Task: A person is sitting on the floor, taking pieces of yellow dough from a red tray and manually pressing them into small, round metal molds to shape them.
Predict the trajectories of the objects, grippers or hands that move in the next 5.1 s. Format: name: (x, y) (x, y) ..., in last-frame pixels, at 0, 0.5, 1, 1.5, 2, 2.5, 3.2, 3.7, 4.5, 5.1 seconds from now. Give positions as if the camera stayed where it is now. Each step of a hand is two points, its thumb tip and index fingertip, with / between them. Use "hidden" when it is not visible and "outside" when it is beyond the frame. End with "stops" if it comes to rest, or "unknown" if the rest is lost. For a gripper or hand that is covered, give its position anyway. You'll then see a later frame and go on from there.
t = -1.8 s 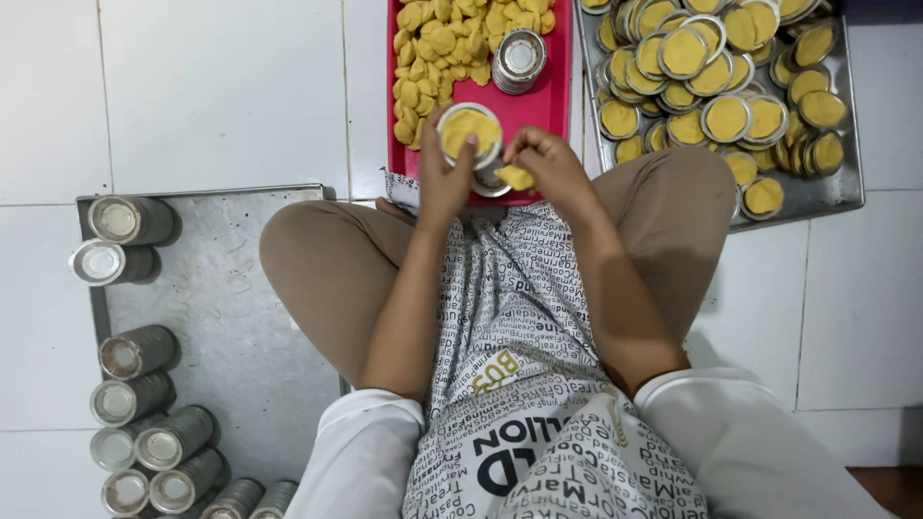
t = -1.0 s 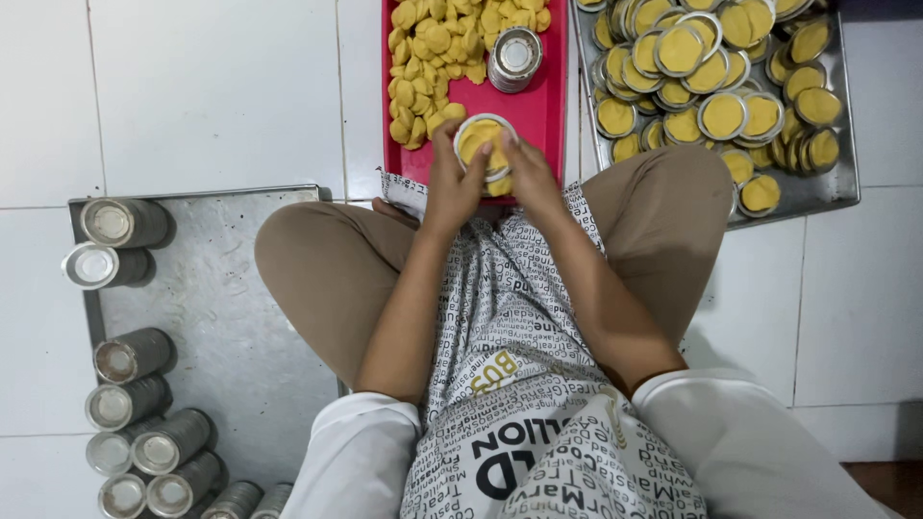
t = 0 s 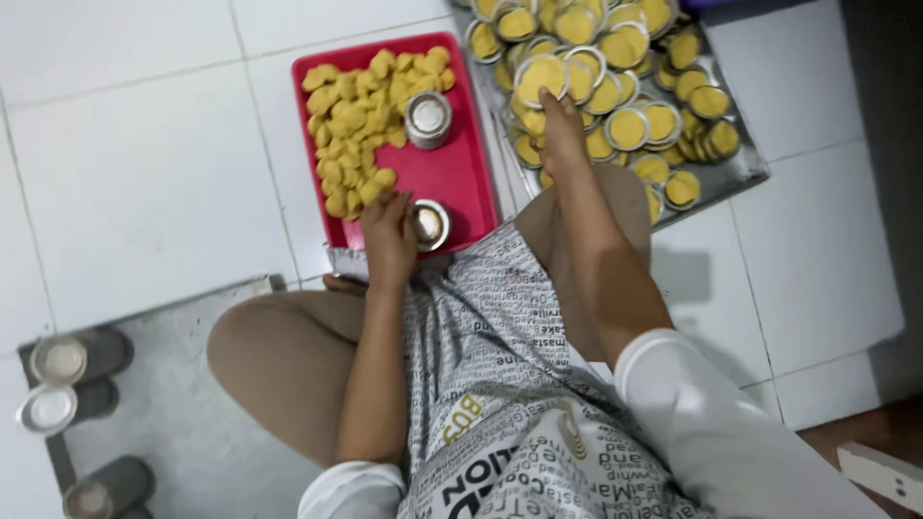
round metal mold: (541, 81) (567, 87) (567, 87) (567, 87) (567, 87) (567, 87) hidden hidden hidden hidden
round metal mold: (427, 225) (420, 224) (402, 203) (412, 213) (414, 220) (410, 206) (560, 85) (568, 100) stops
round metal mold: hidden hidden (423, 230) (423, 230) (423, 230) (423, 230) (423, 230) (420, 228) (397, 199) (403, 202)
yellow dough pieces: (459, 190) (475, 148) (417, 205) hidden hidden hidden (543, 123) (467, 167) (398, 201) (398, 204)
left hand: (406, 209)/(410, 189) (401, 211)/(394, 208) (392, 202)/(384, 202) (409, 208)/(402, 198) (395, 203)/(404, 191) (429, 211)/(393, 185) (407, 208)/(410, 191) (399, 216)/(398, 209) (383, 199)/(382, 205) (401, 201)/(388, 189)
right hand: (543, 89)/(552, 91) (477, 166)/(487, 146) (416, 219)/(406, 194) (412, 206)/(415, 209) (406, 203)/(407, 200) (420, 181)/(410, 196) (550, 89)/(544, 100) (468, 163)/(464, 156) (397, 217)/(399, 187) (402, 199)/(400, 194)

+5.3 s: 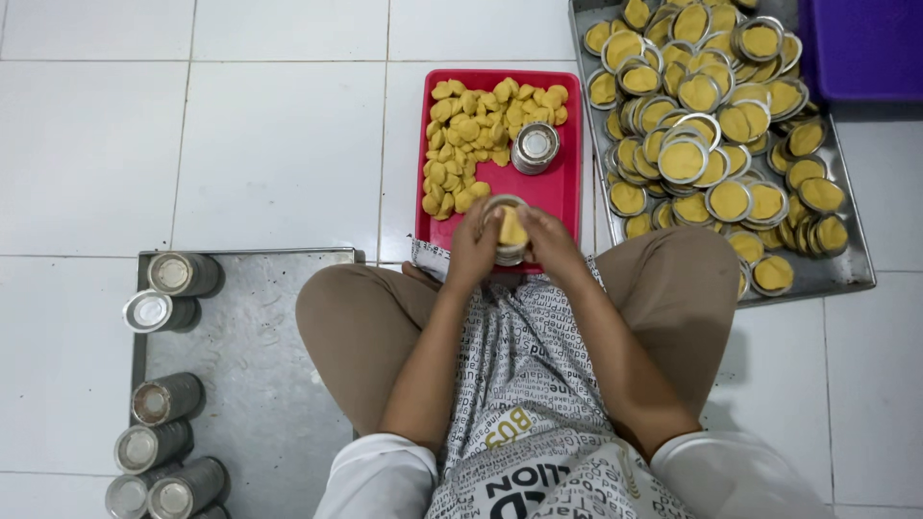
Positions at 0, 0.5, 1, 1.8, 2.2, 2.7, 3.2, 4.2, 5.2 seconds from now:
round metal mold: (506, 225) (511, 231) (597, 165) (674, 179) stops
round metal mold: (507, 248) (507, 248) (507, 248) (508, 246) (506, 247) (509, 241) (499, 224) stops
yellow dough pieces: (511, 226) (513, 234) (597, 165) (674, 179) stops
yellow dough pieces: hidden hidden hidden hidden (467, 201) (495, 189) (545, 207) (514, 223) (516, 233)
left hand: (504, 211)/(509, 200) (511, 215)/(517, 205) (505, 207)/(514, 194) (493, 233)/(494, 221) (487, 236)/(485, 228) (496, 231)/(488, 227) (489, 218)/(485, 226) (495, 215)/(490, 212) (495, 217)/(495, 214)
right hand: (524, 212)/(511, 221) (518, 219)/(515, 225) (615, 176)/(612, 178) (493, 197)/(492, 184) (460, 215)/(475, 196) (491, 185)/(491, 175) (548, 197)/(551, 190) (505, 231)/(508, 209) (509, 245)/(507, 217)

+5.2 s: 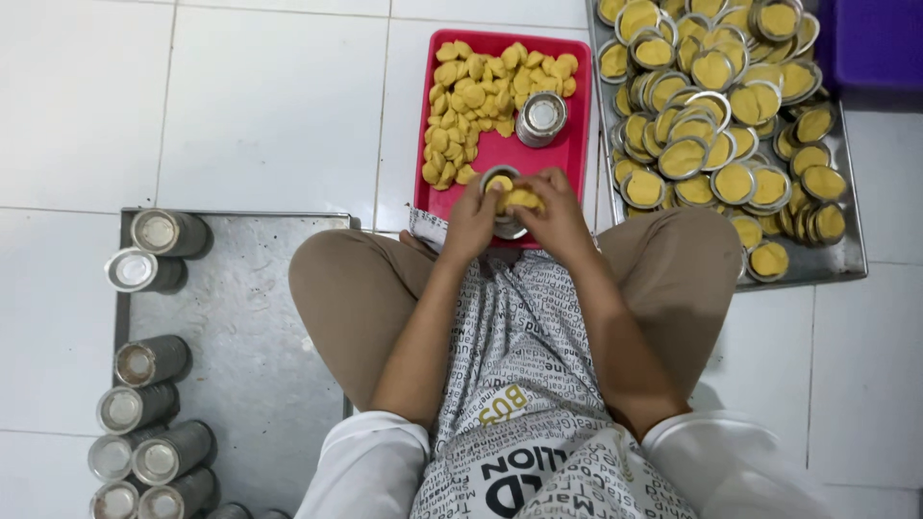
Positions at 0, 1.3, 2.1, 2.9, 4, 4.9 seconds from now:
round metal mold: (500, 189) (526, 204) (532, 192) (683, 168) stops
round metal mold: (511, 223) hidden hidden (508, 209) (517, 188) (528, 188)
yellow dough pieces: (521, 200) hidden (549, 226) (585, 168) (526, 186) (529, 186)
left hand: (502, 182)/(501, 179) (522, 187)/(526, 176) (532, 192)/(526, 161) (496, 193)/(493, 187) (518, 178)/(516, 166) (530, 181)/(513, 158)
right hand: (513, 213)/(513, 184) (529, 178)/(521, 190) (539, 173)/(526, 191) (583, 174)/(594, 158) (545, 183)/(538, 182) (537, 175)/(526, 191)

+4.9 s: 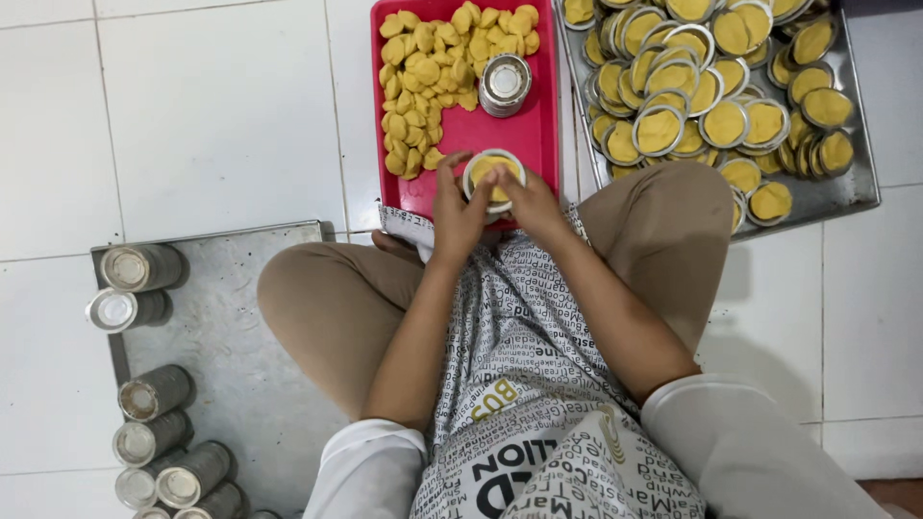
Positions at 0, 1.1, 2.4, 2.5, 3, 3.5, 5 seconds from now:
round metal mold: (493, 179) (482, 176) (491, 184) (498, 189) (533, 181) (657, 119) (657, 119)
round metal mold: hidden hidden hidden hidden hidden (497, 198) (419, 140)
yellow dough pieces: (492, 177) (485, 176) (494, 186) (502, 190) (533, 181) (657, 119) (657, 119)
left hand: (491, 173)/(470, 150) (487, 171)/(474, 145) (490, 169)/(488, 155) (498, 171)/(499, 156) (503, 179)/(514, 154) (485, 175)/(494, 159) (395, 146)/(391, 152)
right hand: (499, 164)/(491, 182) (498, 183)/(494, 170) (516, 164)/(493, 177) (522, 158)/(494, 173) (530, 160)/(531, 168) (670, 90)/(667, 101) (448, 103)/(439, 86)

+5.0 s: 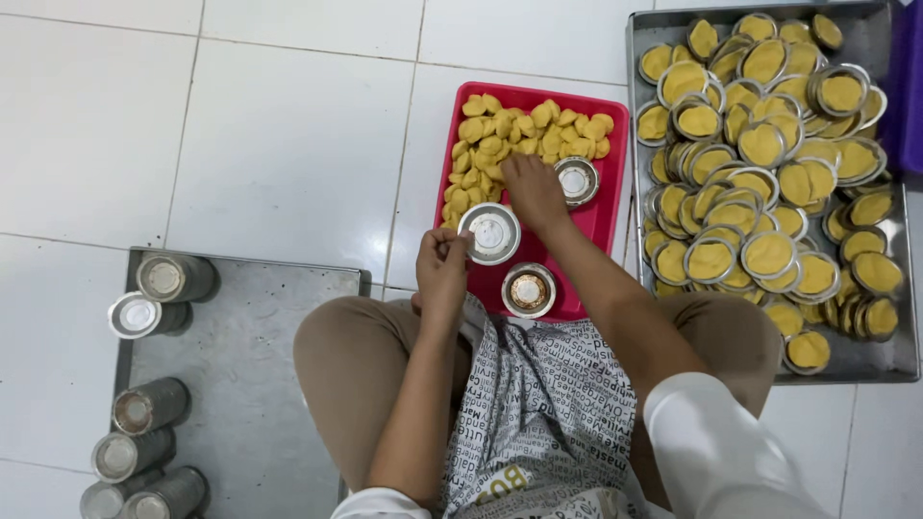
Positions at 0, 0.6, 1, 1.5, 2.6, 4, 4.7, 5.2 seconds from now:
round metal mold: (489, 234) (490, 231) (507, 253) (535, 289) (552, 288) (773, 246) stops
round metal mold: (529, 290) (529, 290) (529, 290) (529, 290) hidden (525, 272) (553, 295) (615, 262)
yellow dough pieces: hidden hidden (582, 248) (565, 307) (570, 319) (584, 269) (615, 285) (636, 295)
left hand: (465, 235)/(459, 239) (469, 232)/(460, 234) (494, 245)/(494, 234) (543, 284)/(533, 269) (564, 301)/(552, 257) (533, 271)/(520, 262) (554, 287)/(562, 272) (560, 288)/(567, 265)
right hand: (512, 187)/(507, 170) (506, 253)/(515, 236) (591, 229)/(594, 226) (539, 291)/(545, 279) (578, 264)/(556, 277) (571, 278)/(583, 259) (562, 285)/(549, 281) (635, 251)/(626, 264)

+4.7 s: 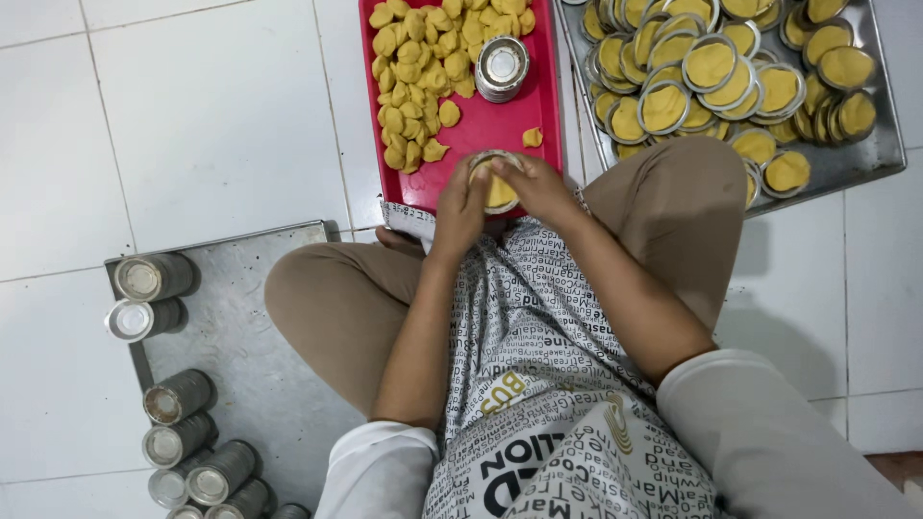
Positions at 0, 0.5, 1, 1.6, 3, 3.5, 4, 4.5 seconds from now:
round metal mold: (496, 182) (556, 133) (670, 90) stops
round metal mold: (491, 191) (491, 191) (484, 189) (473, 170) (481, 173) (468, 160) (477, 165) (493, 175)
yellow dough pieces: (558, 155) (583, 160) (580, 114) (474, 177) (481, 173) (467, 160) (475, 165) (494, 175)
small yellow dough piece: (532, 137) (532, 137) (532, 137) hidden hidden (517, 126) (494, 157) hidden
left hand: (489, 169)/(496, 153) (498, 171)/(501, 146) (460, 182)/(459, 173) (474, 167)/(458, 164) (470, 163)/(472, 149) (457, 154)/(452, 138) (483, 160)/(464, 140) (481, 161)/(485, 149)
right hand: (498, 167)/(489, 169) (571, 114)/(566, 132) (575, 116)/(594, 105) (475, 170)/(487, 144) (518, 116)/(512, 124) (521, 142)/(519, 121) (500, 158)/(501, 151) (487, 162)/(487, 169)

